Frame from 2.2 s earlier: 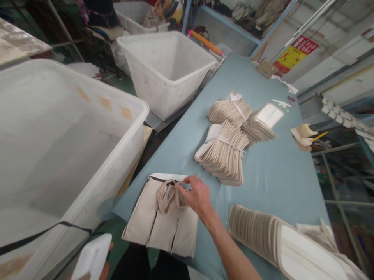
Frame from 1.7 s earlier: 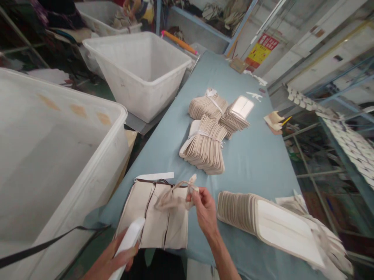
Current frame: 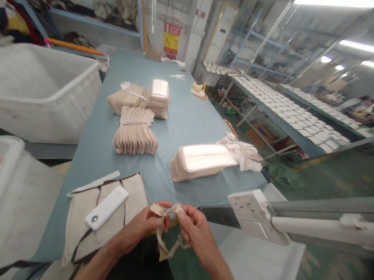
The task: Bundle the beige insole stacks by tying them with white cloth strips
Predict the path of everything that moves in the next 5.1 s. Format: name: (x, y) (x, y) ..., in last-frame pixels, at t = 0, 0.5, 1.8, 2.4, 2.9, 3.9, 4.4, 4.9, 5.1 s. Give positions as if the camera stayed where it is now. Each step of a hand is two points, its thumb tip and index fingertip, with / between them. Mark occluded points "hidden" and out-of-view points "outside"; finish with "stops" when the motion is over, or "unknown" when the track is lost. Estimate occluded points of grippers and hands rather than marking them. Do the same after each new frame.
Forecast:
beige cloth strip: (168, 226) (156, 207) (157, 226) (160, 214) (164, 203) (164, 204) (158, 227) (156, 205) (154, 205)
left hand: (166, 221)/(172, 208) (151, 194)/(153, 189) (153, 220)/(154, 225) (149, 218)/(156, 220) (155, 208)/(160, 208) (160, 205)/(163, 205) (162, 215)/(157, 221) (154, 212)/(153, 212) (153, 214)/(154, 211)
right hand: (179, 211)/(175, 220) (162, 213)/(160, 218) (171, 210)/(166, 221) (179, 205)/(174, 205) (162, 211)/(160, 213) (169, 203)/(168, 217) (164, 214)/(163, 227) (167, 215)/(165, 224) (161, 217)/(156, 225)

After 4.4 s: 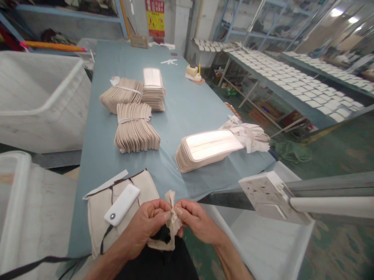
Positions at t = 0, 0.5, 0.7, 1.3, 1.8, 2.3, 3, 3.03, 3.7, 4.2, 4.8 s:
beige cloth strip: (172, 219) (165, 200) (164, 200) (165, 202) (165, 208) (166, 210) (166, 224) (166, 224) (162, 207) (160, 204) (166, 205)
left hand: (174, 210)/(169, 215) (165, 208)/(164, 208) (164, 210)/(165, 207) (166, 216)/(168, 210) (167, 209)/(167, 212) (166, 210)/(165, 211) (170, 215)/(166, 220) (170, 215)/(166, 220) (165, 212)/(164, 218) (163, 209)/(165, 214) (159, 211)/(162, 212)
right hand: (175, 209)/(176, 220) (178, 210)/(178, 218) (172, 212)/(169, 220) (170, 209)/(167, 216) (170, 210)/(170, 214) (169, 209)/(173, 218) (174, 217)/(169, 220) (173, 218)/(170, 220) (173, 208)/(174, 216) (171, 207)/(172, 213) (174, 209)/(173, 214)

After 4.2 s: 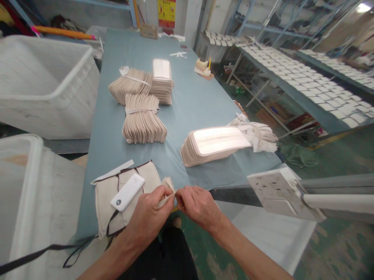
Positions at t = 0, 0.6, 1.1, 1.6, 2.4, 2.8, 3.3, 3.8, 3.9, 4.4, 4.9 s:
beige cloth strip: (168, 191) (175, 193) (179, 193) (174, 187) (176, 192) (175, 186) (174, 186) (174, 188) (174, 189) (178, 189) (175, 191)
left hand: (172, 196)/(172, 202) (169, 197)/(170, 198) (175, 206)/(175, 203) (173, 200)/(173, 200) (179, 189)/(176, 198) (174, 190)/(173, 195) (172, 194)/(174, 196) (173, 196)/(174, 199) (177, 195)/(175, 202) (179, 194)/(176, 201) (175, 197)/(175, 203)
right hand: (179, 195)/(179, 201) (182, 197)/(181, 202) (181, 204)/(181, 212) (177, 196)/(177, 203) (176, 189)/(178, 198) (176, 189)/(177, 197) (175, 190)/(175, 198) (176, 193)/(177, 199) (174, 193)/(177, 199) (179, 192)/(180, 197) (177, 194)/(178, 200)

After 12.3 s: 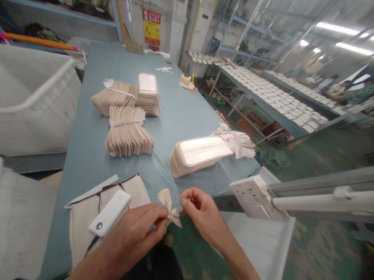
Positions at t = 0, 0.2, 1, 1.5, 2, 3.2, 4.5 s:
beige cloth strip: (169, 211) (163, 204) (161, 206) (163, 210) (167, 215) (171, 203) (178, 218)
left hand: (162, 218)/(166, 225) (160, 215)/(162, 223) (158, 213)/(160, 226) (157, 219)/(160, 225) (158, 226)/(161, 232) (173, 201)/(169, 195) (147, 199)/(148, 199)
right hand: (179, 203)/(181, 210) (178, 210)/(179, 220) (169, 215)/(164, 219) (172, 215)/(172, 221) (170, 223)/(170, 230) (187, 199)/(182, 205) (206, 205)/(206, 214)

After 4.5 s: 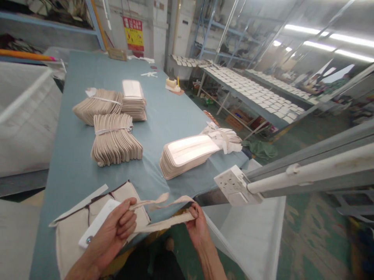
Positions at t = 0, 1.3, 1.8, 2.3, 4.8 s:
beige cloth strip: (167, 219) (186, 160) (195, 141) (192, 147) hidden
left hand: (132, 203)/(135, 204) (178, 123)/(182, 121) (190, 111)/(193, 109) (185, 124)/(184, 124) unknown
right hand: (195, 203)/(196, 211) (196, 181)/(194, 182) unknown

